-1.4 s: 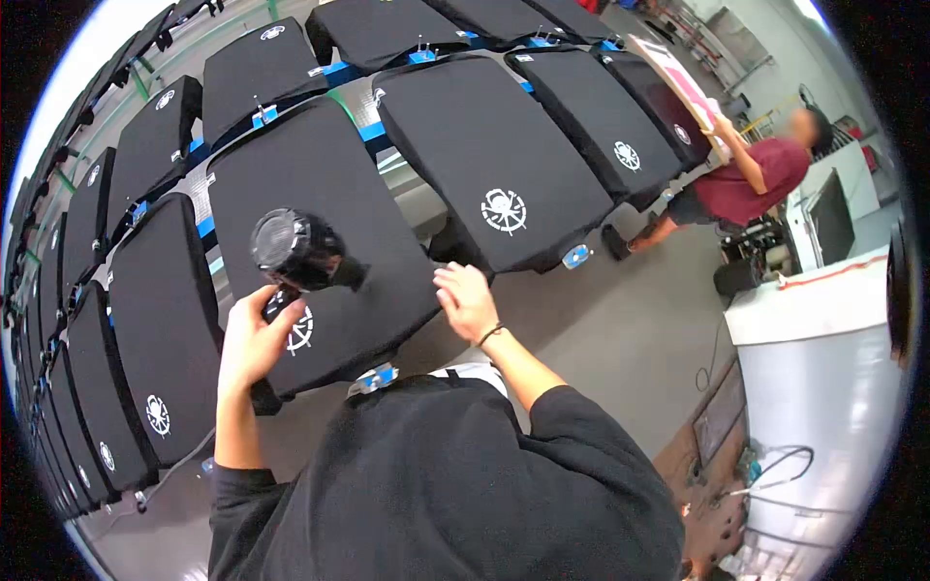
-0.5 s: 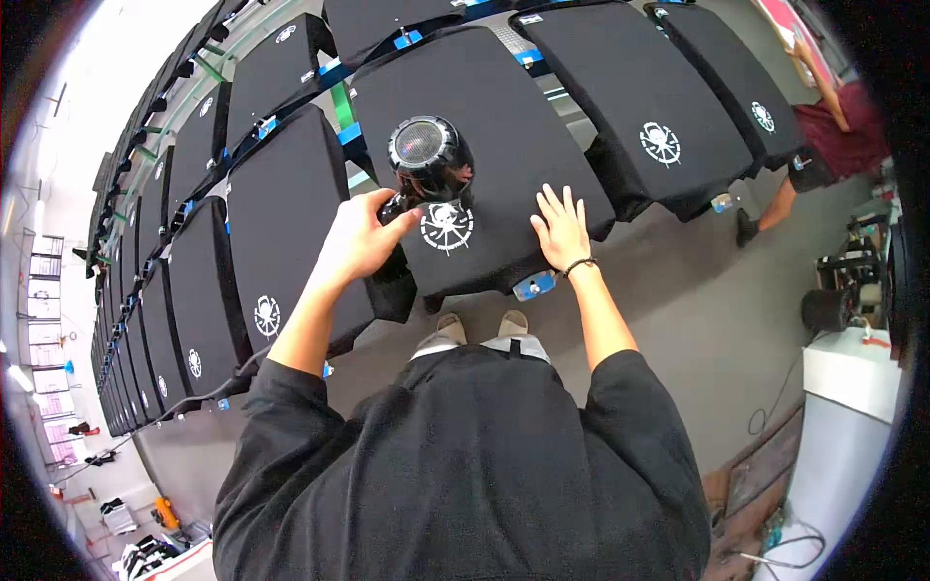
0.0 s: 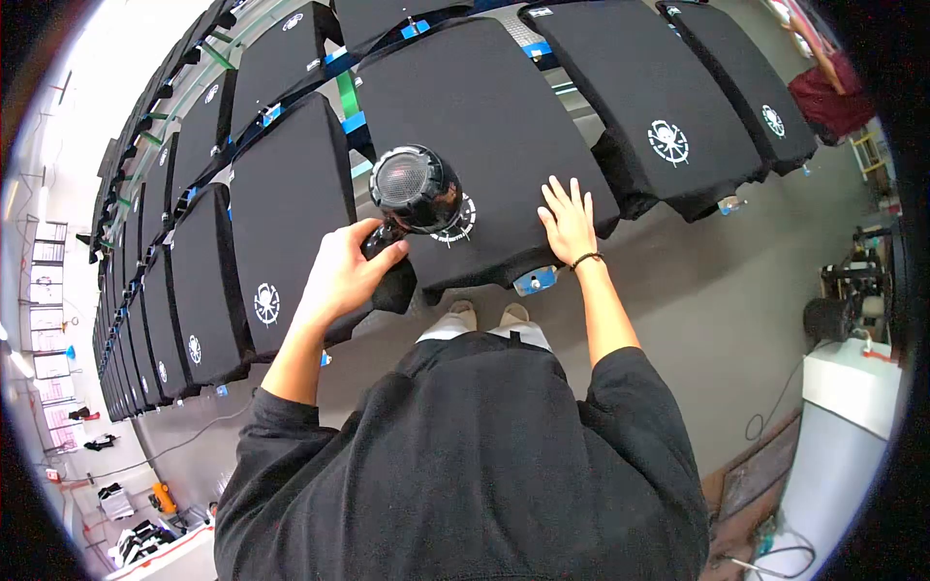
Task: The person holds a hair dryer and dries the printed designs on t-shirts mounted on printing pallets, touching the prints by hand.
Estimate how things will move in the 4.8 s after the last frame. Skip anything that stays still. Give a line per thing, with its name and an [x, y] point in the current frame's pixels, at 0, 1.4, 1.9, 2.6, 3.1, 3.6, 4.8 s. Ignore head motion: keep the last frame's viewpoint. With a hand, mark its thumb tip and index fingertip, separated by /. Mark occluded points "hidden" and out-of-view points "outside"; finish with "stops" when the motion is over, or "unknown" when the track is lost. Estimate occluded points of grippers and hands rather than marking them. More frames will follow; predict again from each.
black hair dryer: [416, 195] [427, 193] [367, 168] [374, 167] [381, 224] [494, 127] [692, 87]
left hand: [405, 245]/[385, 236] [437, 243]/[419, 246] [382, 212]/[370, 232] [382, 212]/[363, 215] [392, 272]/[381, 274] [503, 174]/[479, 178] [706, 120]/[688, 123]

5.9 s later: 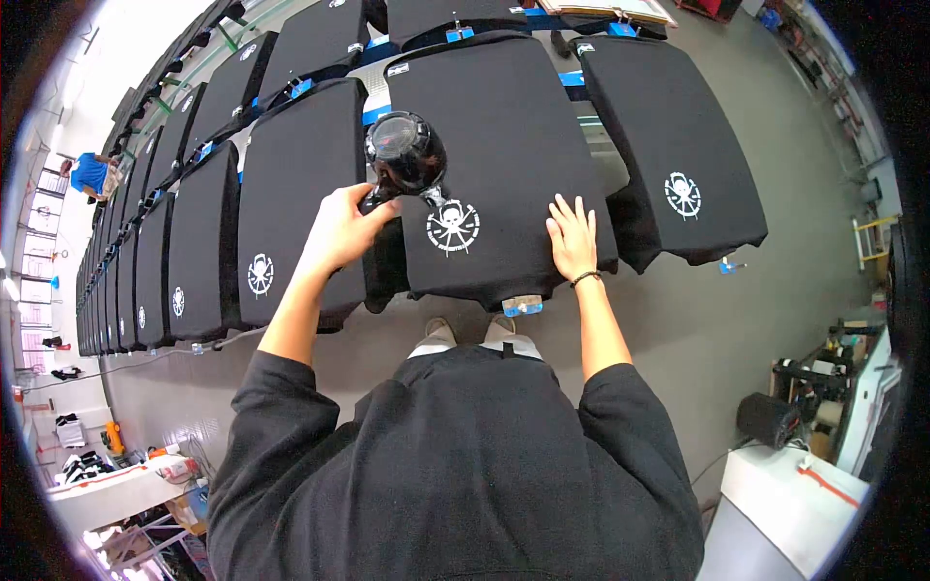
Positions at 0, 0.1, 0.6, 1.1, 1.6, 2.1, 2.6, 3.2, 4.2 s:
black hair dryer: [405, 158] [414, 159] [403, 157] [426, 202] [388, 163] [375, 174] [427, 187] [426, 171] [562, 152]
left hand: [398, 206]/[377, 210] [407, 206]/[383, 215] [392, 204]/[378, 208] [413, 251]/[392, 257] [384, 210]/[372, 213] [376, 219]/[364, 227] [442, 230]/[429, 247] [445, 211]/[435, 235] [591, 204]/[555, 220]

